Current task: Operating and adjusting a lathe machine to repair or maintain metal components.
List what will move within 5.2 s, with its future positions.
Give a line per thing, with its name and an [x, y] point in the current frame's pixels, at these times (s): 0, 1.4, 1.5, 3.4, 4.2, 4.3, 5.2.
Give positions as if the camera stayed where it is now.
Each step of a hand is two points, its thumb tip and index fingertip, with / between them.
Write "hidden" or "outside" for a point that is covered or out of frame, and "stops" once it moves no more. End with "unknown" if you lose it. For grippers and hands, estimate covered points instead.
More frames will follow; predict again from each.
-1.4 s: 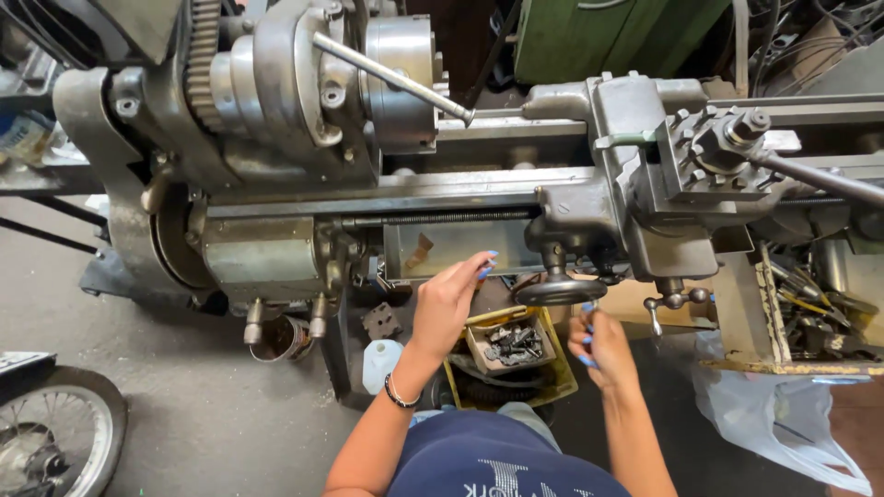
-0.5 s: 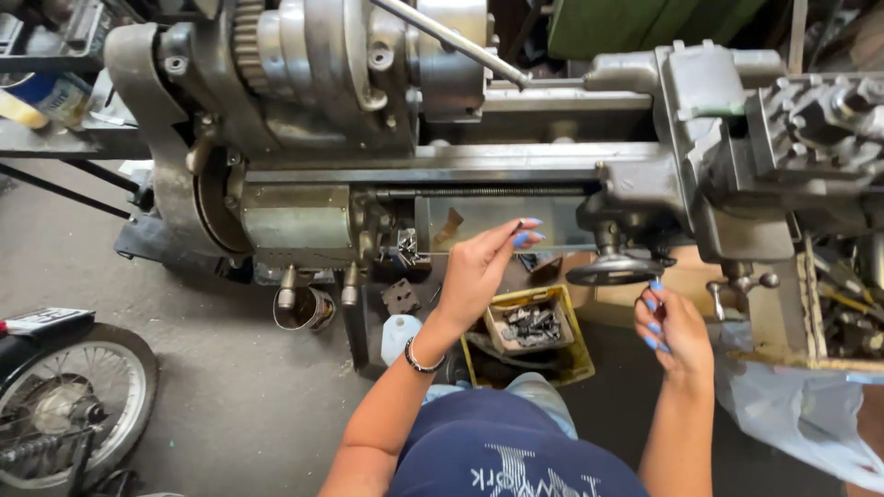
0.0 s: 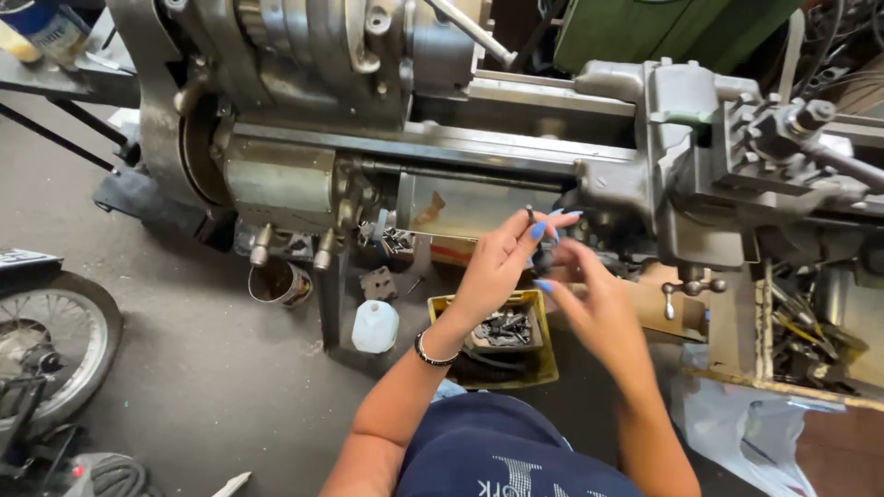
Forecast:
steel T-handle chuck key: [467, 25] [467, 25] [467, 25] [455, 3] hidden hidden hidden
thin metal engine valve: [532, 220] [505, 34] [503, 32] [448, 151] [452, 185] [454, 187] hidden
round lathe handwheel: [564, 260] [522, 239] stops
lathe carriage with tool post: [693, 159] [658, 150] stops
left hand: [540, 224]/[554, 242] [516, 69]/[506, 39] [513, 67]/[504, 39] [466, 187]/[477, 180] [451, 211]/[458, 204] [451, 212]/[457, 205] [436, 204]/[442, 214]
right hand: [539, 286]/[555, 244] [511, 54]/[518, 23] [510, 53]/[515, 22] [454, 25]/[486, 15] unknown

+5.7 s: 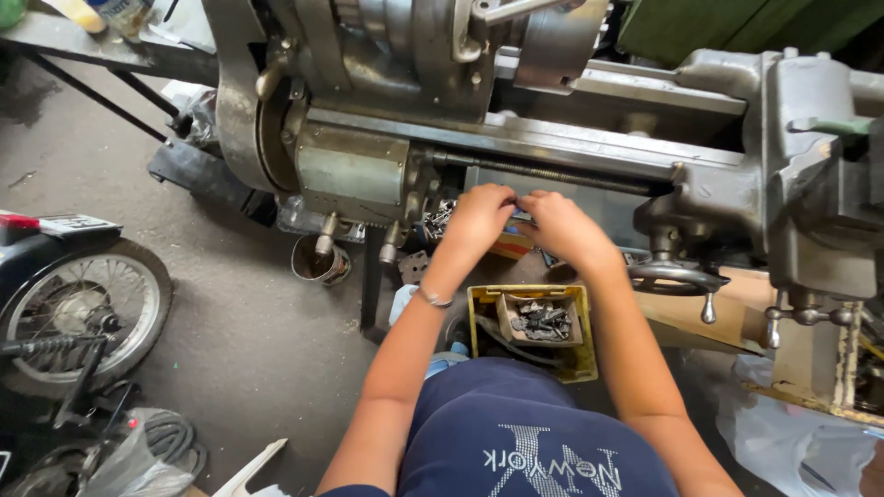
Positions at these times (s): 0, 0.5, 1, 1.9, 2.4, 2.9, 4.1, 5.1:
steel T-handle chuck key: [522, 7] hidden hidden hidden [573, 24] hidden hidden hidden
left hand: [509, 207]/[515, 201] [518, 33]/outside [565, 3]/[559, 4] [559, 6]/[547, 4] unknown
right hand: [522, 227]/[524, 215] [660, 8]/[661, 14] [629, 69]/[617, 50] [593, 72]/[577, 50] [564, 84]/[584, 61] [655, 29]/outside [597, 81]/[634, 36] [576, 158]/[586, 141]

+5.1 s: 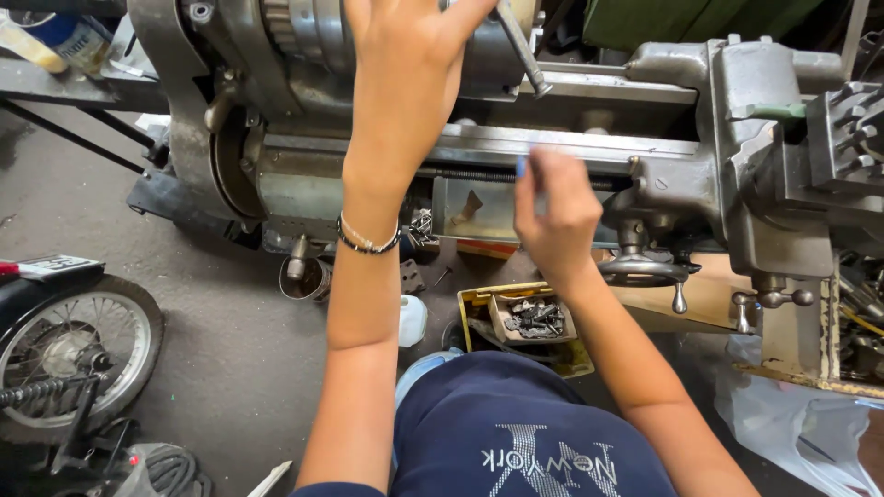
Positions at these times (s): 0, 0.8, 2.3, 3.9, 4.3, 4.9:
steel T-handle chuck key: hidden [513, 16] [513, 16] [513, 16] outside outside
thin metal engine valve: hidden hidden [583, 26] [545, 12] hidden hidden
right hand: [523, 164]/[529, 147] [516, 194]/[518, 201] [602, 41]/[613, 21] [551, 47]/outside [592, 21]/outside [580, 25]/outside

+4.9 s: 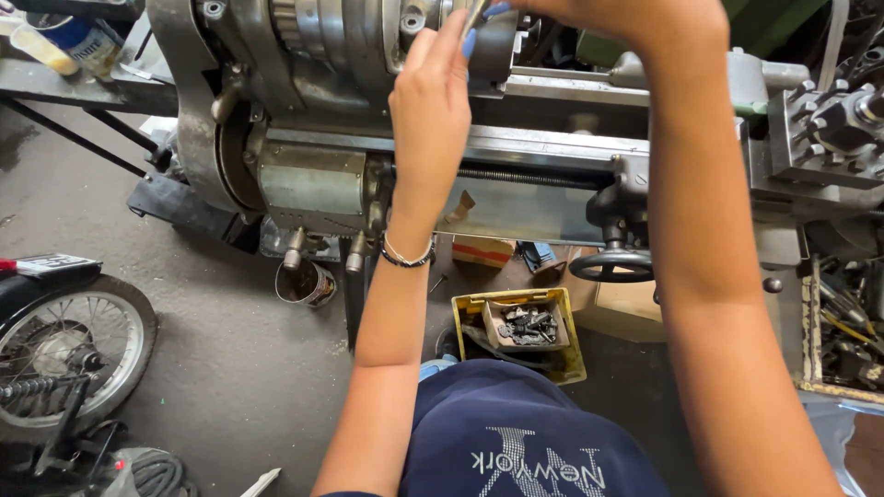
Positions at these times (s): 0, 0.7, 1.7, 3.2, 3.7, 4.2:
steel T-handle chuck key: [474, 14] [459, 14] [475, 25] [516, 61] [505, 53] [492, 44]
left hand: [458, 49]/[464, 12] [432, 20]/outside [458, 51]/[450, 80] [488, 9]/[473, 31] unknown
right hand: [566, 45]/[558, 20] [566, 17]/[553, 15] [530, 34]/[526, 46] [525, 51]/[536, 32] stops

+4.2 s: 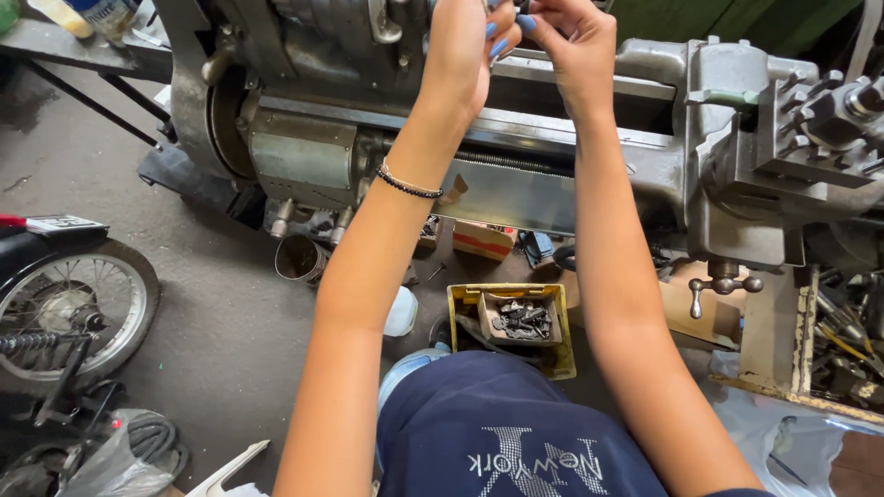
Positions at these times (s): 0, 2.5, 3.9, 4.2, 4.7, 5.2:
steel T-handle chuck key: [489, 14] hidden [447, 18] stops
round lathe handwheel: [568, 257] hidden [608, 258] [604, 252] [606, 253] [582, 256]
lathe carriage with tool post: [727, 141] [727, 141] [722, 147] [715, 138] [705, 142] [700, 137]

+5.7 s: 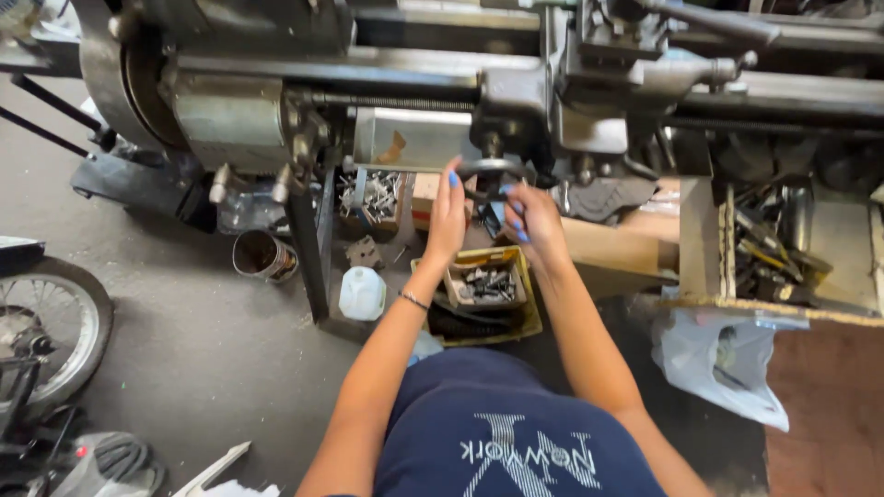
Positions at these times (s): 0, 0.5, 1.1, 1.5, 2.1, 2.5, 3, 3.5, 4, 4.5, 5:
round lathe handwheel: [492, 174] [488, 177] [474, 170] [469, 176] [455, 179] [454, 183] [449, 172] stops
lathe carriage with tool post: [580, 58] [572, 61] [552, 46] [548, 46] [533, 49] [527, 43] stops
small ball-ended crank handle: [586, 174] [586, 174] [586, 174] [586, 174] [586, 174] [586, 174] [520, 151] [526, 156] [525, 161] stops
left hand: [452, 177]/[462, 159] [453, 173]/[468, 152] [442, 172]/[454, 142] [421, 172]/[440, 162] [411, 183]/[428, 172] [410, 193]/[451, 197] [442, 191]/[475, 188] [460, 181]/[476, 198] [465, 181]/[479, 192] [468, 179]/[481, 186] [468, 179]/[482, 185]
right hand: [507, 187]/[518, 207] [435, 191]/[442, 206] [469, 179]/[481, 202] [422, 199]/[436, 219] [458, 182]/[462, 207] [496, 213]/[528, 235] [515, 178]/[515, 192] [540, 180]/[539, 190] [507, 191]/[509, 200] [516, 206]/[523, 208] [527, 205]/[532, 210]

